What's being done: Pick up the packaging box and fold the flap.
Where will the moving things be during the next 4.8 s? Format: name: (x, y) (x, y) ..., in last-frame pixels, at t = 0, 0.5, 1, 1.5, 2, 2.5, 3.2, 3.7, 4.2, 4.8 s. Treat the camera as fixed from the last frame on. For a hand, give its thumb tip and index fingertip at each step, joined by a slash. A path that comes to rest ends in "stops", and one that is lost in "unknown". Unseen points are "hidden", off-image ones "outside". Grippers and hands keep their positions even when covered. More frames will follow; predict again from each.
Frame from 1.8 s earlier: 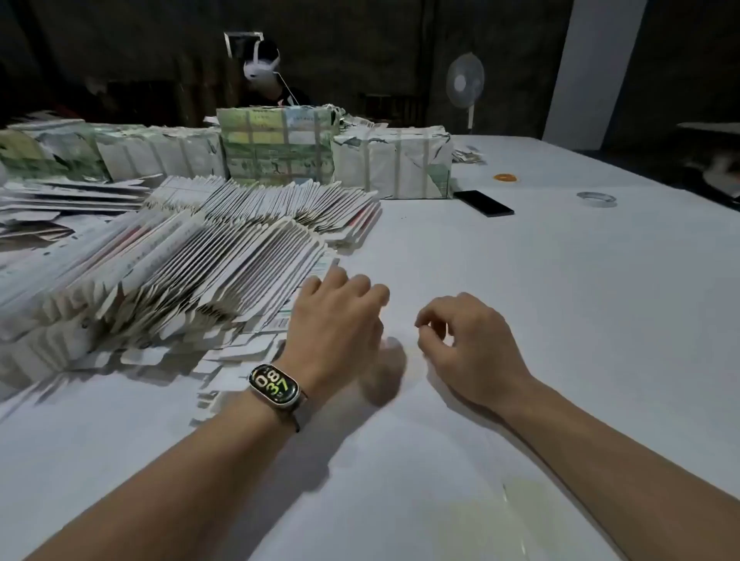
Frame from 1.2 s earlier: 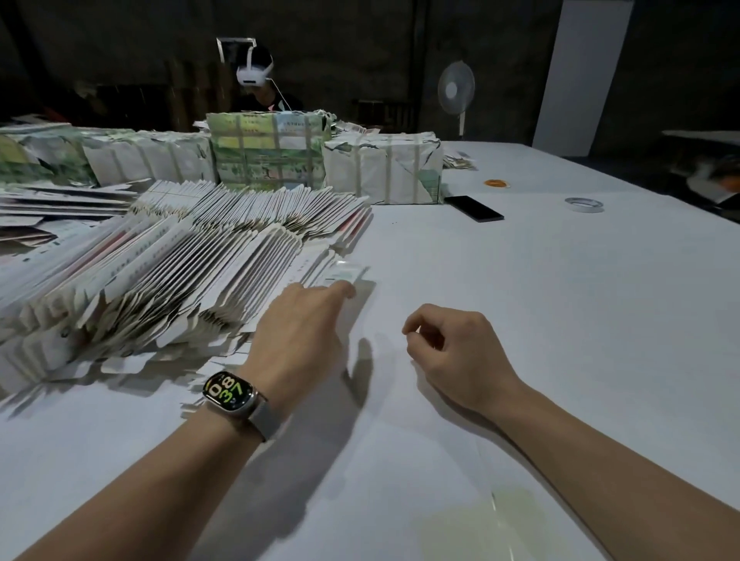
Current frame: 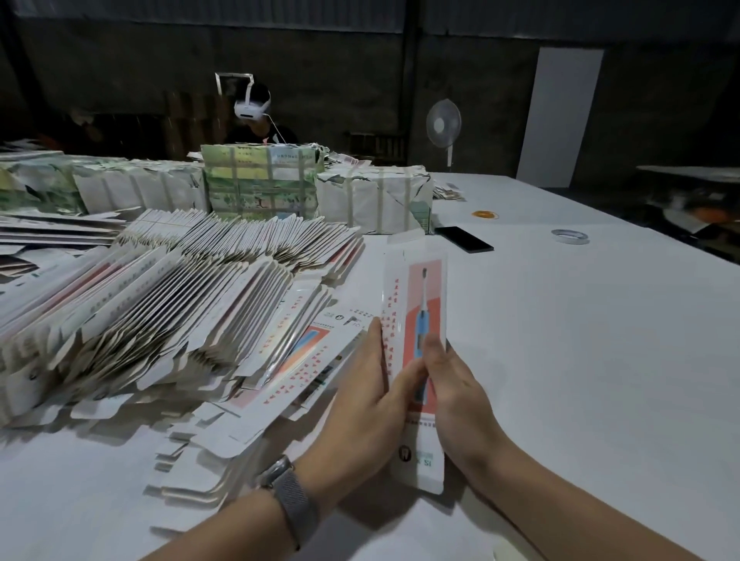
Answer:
toothbrush packaging box: (416, 356) (403, 347) (405, 369) (422, 409) (403, 450) (422, 482) (420, 477) (426, 485) (420, 488) (422, 491)
left hand: (425, 349)/(394, 300) (401, 342)/(399, 305) (387, 334)/(400, 340) (411, 368)/(414, 374) (384, 342)/(405, 347) (403, 365)/(417, 360) (406, 367)/(403, 346) (417, 379)/(417, 360) (417, 375)/(417, 351) (412, 376)/(421, 355)
right hand: (429, 335)/(394, 319) (413, 325)/(396, 318) (404, 342)/(390, 324) (435, 332)/(431, 303) (406, 362)/(388, 342) (425, 368)/(408, 359) (427, 368)/(422, 351) (417, 355)/(411, 363) (425, 357)/(422, 370) (430, 354)/(423, 375)

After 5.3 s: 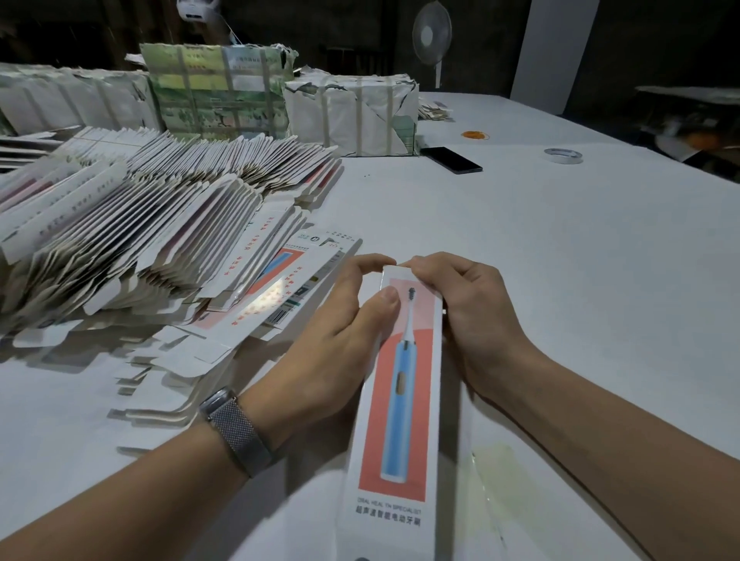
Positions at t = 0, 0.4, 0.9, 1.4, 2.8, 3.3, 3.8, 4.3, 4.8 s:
toothbrush packaging box: (400, 399) (388, 390) (393, 387) (395, 360) outside outside outside hidden hidden
toothbrush packaging box: (254, 295) (254, 295) (254, 295) (254, 295) (254, 295) (254, 295) (283, 282) (379, 205) (371, 304)
left hand: (391, 287)/(400, 270) (382, 280)/(394, 267) (383, 281)/(392, 269) (353, 255)/(351, 246) (364, 282)/(377, 262) (345, 274)/(355, 264) (310, 294)/(333, 268) (328, 213)/(352, 167) (351, 246)/(371, 224)
right hand: (406, 261)/(401, 292) (415, 250)/(408, 294) (414, 246)/(393, 281) (359, 293)/(371, 235) (703, 264)/(676, 231) (385, 280)/(367, 279) (395, 285)/(371, 288) (376, 254)/(379, 230) (378, 259)/(373, 252)

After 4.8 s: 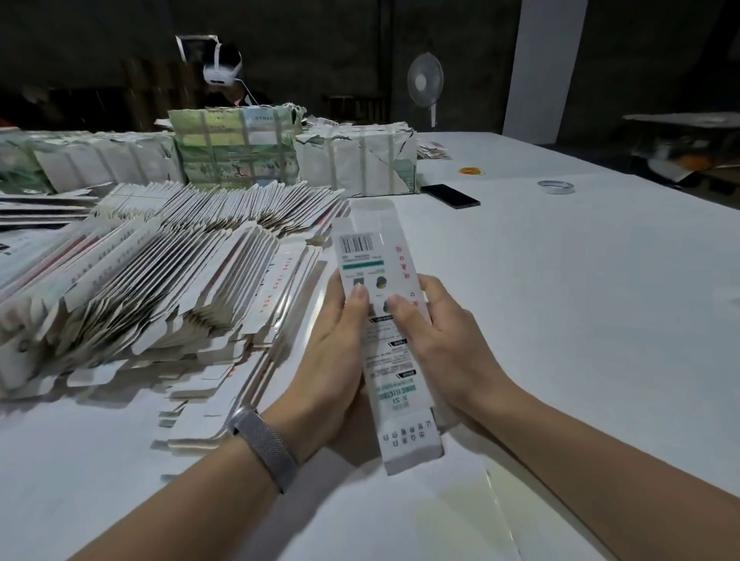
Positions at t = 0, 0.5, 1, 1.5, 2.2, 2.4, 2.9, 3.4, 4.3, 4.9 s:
toothbrush packaging box: (386, 335) (388, 350) (387, 353) (401, 363) (400, 383) (397, 388) (402, 397) (403, 393) (420, 403) (421, 407)
left hand: (365, 284)/(382, 264) (352, 284)/(392, 272) (348, 278)/(372, 284) (378, 292)/(390, 283) (377, 295)/(380, 273) (375, 299)/(383, 285) (385, 307)/(388, 293) (387, 304)/(382, 272) (402, 313)/(405, 288) (407, 317)/(411, 294)
right hand: (390, 295)/(385, 288) (369, 317)/(369, 289) (376, 317)/(357, 291) (403, 308)/(386, 268) (398, 320)/(390, 262) (398, 324)/(383, 275) (404, 306)/(396, 297) (406, 301)/(400, 274) (412, 292)/(420, 299) (410, 298)/(421, 312)

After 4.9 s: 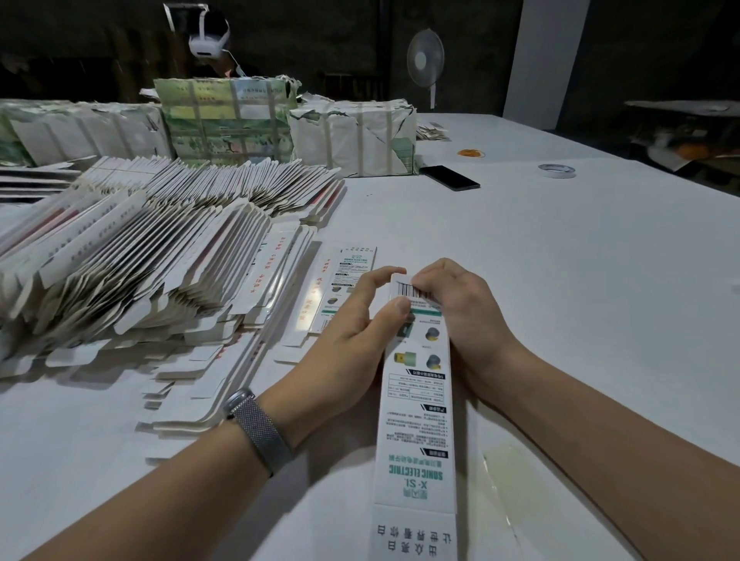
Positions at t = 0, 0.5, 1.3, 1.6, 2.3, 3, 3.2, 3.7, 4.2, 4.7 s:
toothbrush packaging box: (417, 391) (412, 397) (406, 383) (403, 377) (403, 376) (416, 356) (444, 334) outside outside outside
left hand: (405, 298)/(409, 274) (408, 304)/(408, 265) (396, 292)/(397, 262) (388, 287)/(387, 262) (386, 285)/(386, 272) (377, 261)/(364, 257) (361, 256)/(361, 237) (382, 321)/(401, 325) (396, 323)/(410, 332) (360, 298)/(368, 283)
right hand: (408, 279)/(419, 294) (416, 281)/(405, 287) (415, 280)/(405, 260) (403, 280)/(406, 263) (404, 274)/(406, 273) (362, 319)/(379, 251) (382, 313)/(392, 247) (711, 315)/(727, 309) (690, 272)/(692, 259) (387, 280)/(378, 300)

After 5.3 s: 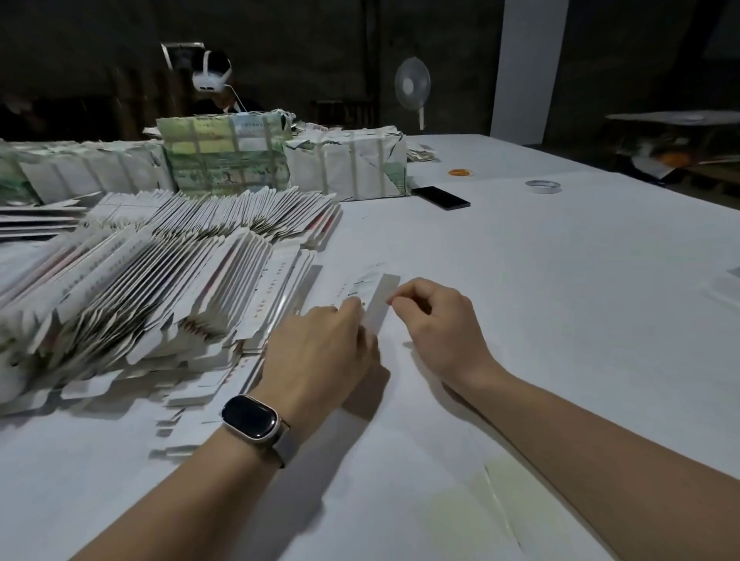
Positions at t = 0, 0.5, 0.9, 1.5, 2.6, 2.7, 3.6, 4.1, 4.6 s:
toothbrush packaging box: (353, 315) (406, 295) (379, 322) (391, 343) (392, 340) (395, 343) (390, 382) (399, 392) (397, 393)
left hand: (365, 318)/(356, 306) (364, 313)/(380, 283) (351, 287)/(349, 275) (358, 289)/(410, 298) (386, 295)/(363, 268) (391, 298)/(373, 274) (350, 296)/(366, 300) (370, 301)/(385, 303) (370, 301)/(375, 290)
right hand: (398, 299)/(387, 308) (405, 274)/(401, 268) (389, 288)/(361, 290) (387, 289)/(387, 258) (405, 278)/(399, 246) (407, 278)/(401, 250) (385, 311)/(377, 277) (397, 305)/(392, 293) (390, 308)/(390, 290)

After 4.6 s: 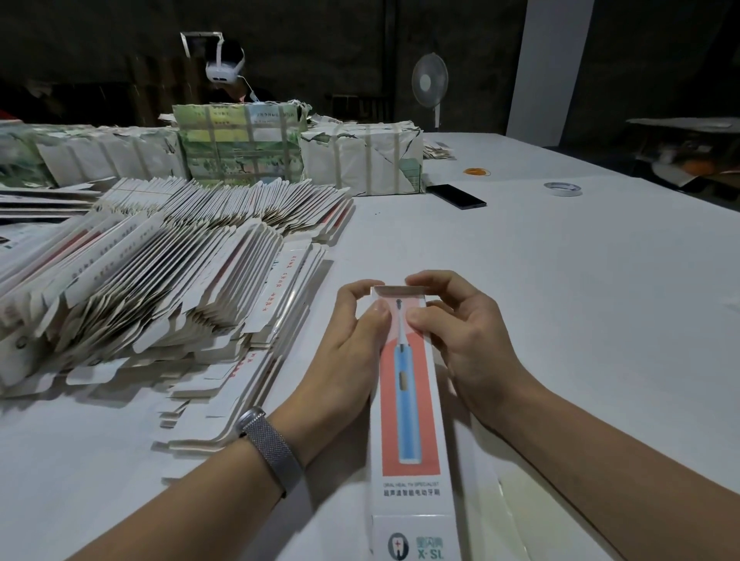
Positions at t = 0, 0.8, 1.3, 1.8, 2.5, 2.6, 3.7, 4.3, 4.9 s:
toothbrush packaging box: (406, 396) (400, 398) (410, 412) (411, 416) (411, 426) (409, 426) (403, 402) (404, 404) (425, 391)
left hand: (384, 300)/(390, 288) (384, 299)/(393, 294) (400, 311)/(409, 301) (402, 311)/(404, 300) (410, 319)/(412, 303) (405, 319)/(410, 303) (386, 303)/(384, 292) (385, 305)/(390, 297) (386, 297)/(389, 289)
right hand: (404, 308)/(406, 289) (406, 312)/(404, 305) (411, 286)/(408, 303) (406, 294)/(401, 311) (419, 297)/(414, 305) (419, 298)/(414, 307) (405, 304)/(414, 288) (403, 302)/(417, 302) (418, 288)/(417, 291)

